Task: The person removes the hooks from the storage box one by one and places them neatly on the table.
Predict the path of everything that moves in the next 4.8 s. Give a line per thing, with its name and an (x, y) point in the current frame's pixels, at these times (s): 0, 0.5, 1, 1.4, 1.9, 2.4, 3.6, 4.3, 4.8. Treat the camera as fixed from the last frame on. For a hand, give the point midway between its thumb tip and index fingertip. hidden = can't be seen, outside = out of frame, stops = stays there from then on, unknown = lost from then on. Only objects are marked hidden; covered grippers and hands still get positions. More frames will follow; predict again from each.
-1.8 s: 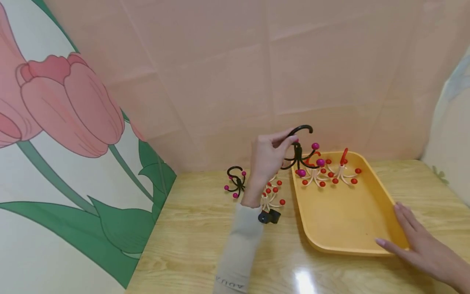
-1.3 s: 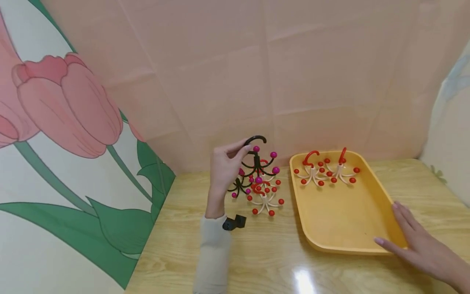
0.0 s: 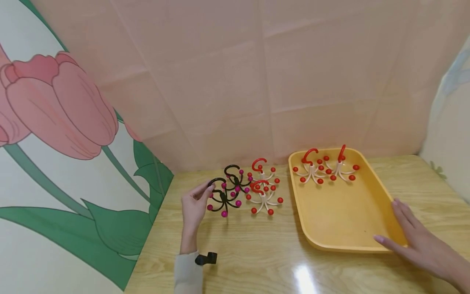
left hand: (222, 184) (226, 188) (230, 189) (230, 190) (231, 177) (262, 158) (318, 152) (321, 158) (321, 158)

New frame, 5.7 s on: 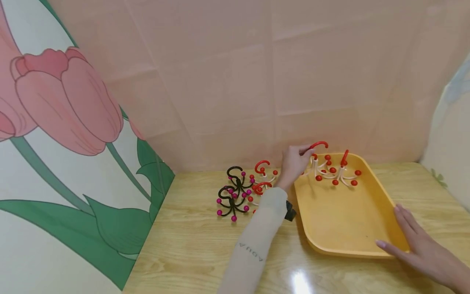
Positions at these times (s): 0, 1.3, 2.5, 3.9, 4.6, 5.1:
white hook with red top and ball tips: (314, 165) (290, 194) (268, 227) (273, 228) stops
left hand: (324, 148) (296, 173) (270, 211) (284, 209) (325, 182) (352, 163)

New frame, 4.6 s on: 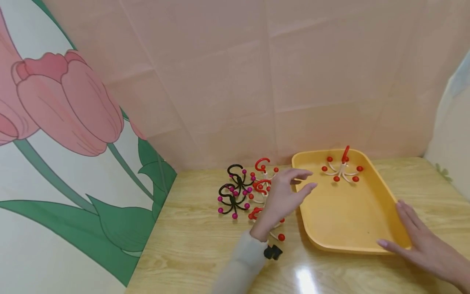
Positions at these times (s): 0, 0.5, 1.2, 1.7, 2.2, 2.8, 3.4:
white hook with red top and ball tips: (342, 167) (342, 167) (344, 168) (343, 168) (341, 168) (339, 169) (333, 154)
left hand: (324, 179) (352, 159) (356, 155) (359, 156) (354, 160) (352, 152) (349, 133)

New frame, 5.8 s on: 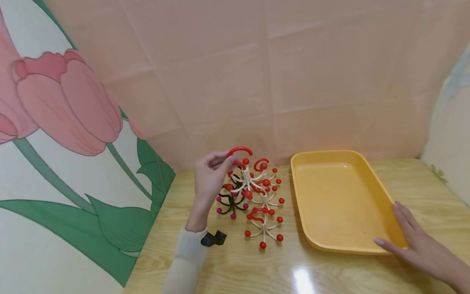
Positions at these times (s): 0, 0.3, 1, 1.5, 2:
white hook with red top and ball tips: (246, 176) (239, 189) (221, 209) (222, 218) (225, 227)
left hand: (244, 156) (235, 170) (218, 195) (218, 205) (224, 213)

